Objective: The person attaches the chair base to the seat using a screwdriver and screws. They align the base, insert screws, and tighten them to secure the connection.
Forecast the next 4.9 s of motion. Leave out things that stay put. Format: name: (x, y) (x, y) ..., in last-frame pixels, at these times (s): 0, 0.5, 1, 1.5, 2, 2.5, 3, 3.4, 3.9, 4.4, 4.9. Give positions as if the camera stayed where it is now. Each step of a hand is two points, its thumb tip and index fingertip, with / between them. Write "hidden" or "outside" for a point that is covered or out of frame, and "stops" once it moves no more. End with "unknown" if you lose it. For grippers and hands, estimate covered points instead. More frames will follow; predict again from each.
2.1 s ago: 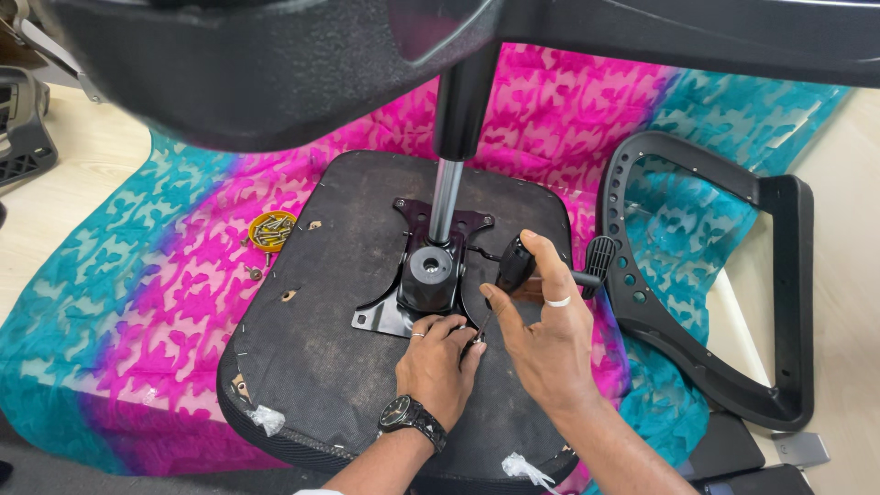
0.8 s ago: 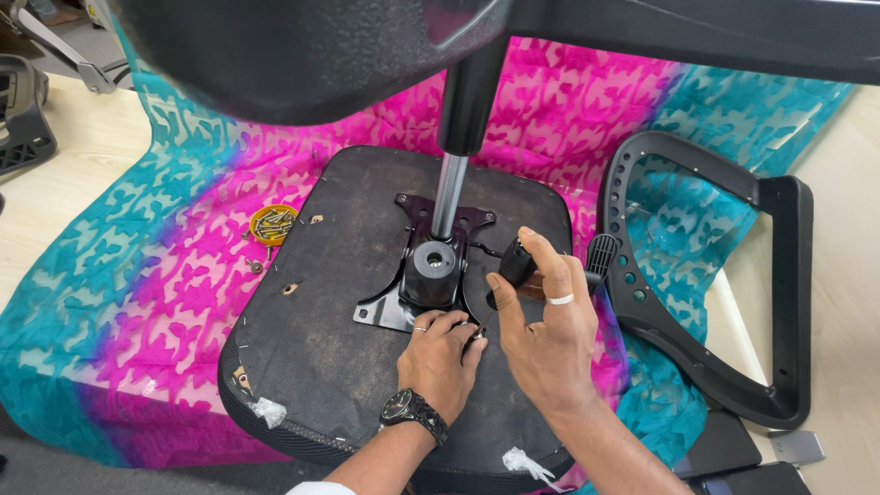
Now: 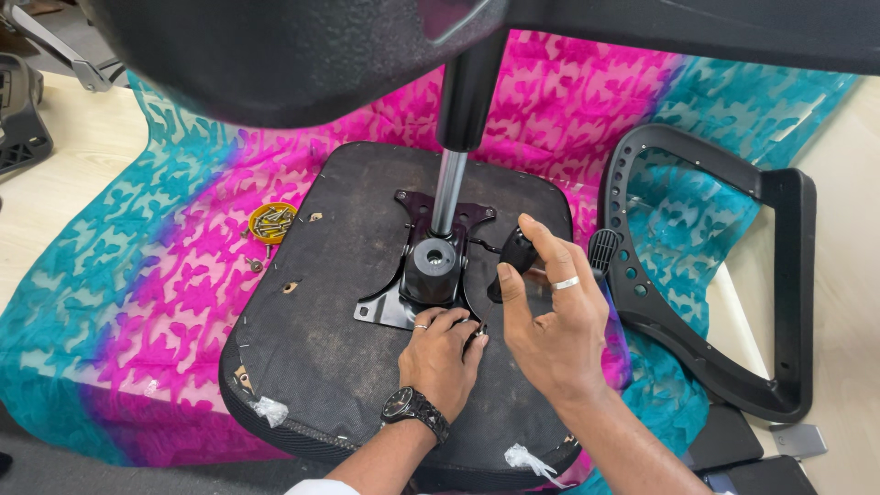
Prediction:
right hand: (502, 268)/(524, 219) (495, 263)/(514, 218) (486, 265)/(509, 219) (486, 257)/(513, 216) (495, 264)/(519, 218) (501, 255)/(524, 216) (504, 257)/(532, 221) (502, 260)/(534, 228) (513, 261)/(536, 227) (511, 254)/(537, 224) (499, 254)/(523, 222)

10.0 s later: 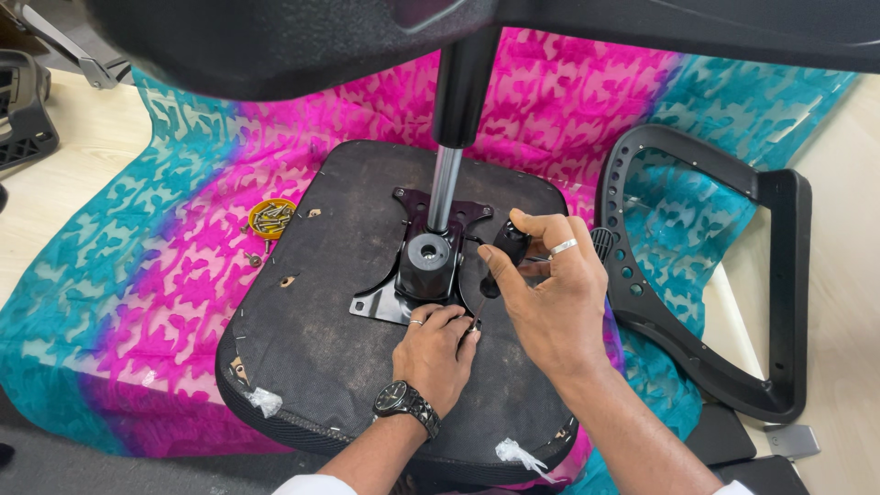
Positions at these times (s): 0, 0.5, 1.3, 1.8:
black-handled screwdriver: (506, 252) (503, 248) (512, 247) (538, 260)
right hand: (489, 251)/(515, 217) (487, 247)/(513, 213) (499, 254)/(522, 217) (533, 260)/(561, 227)

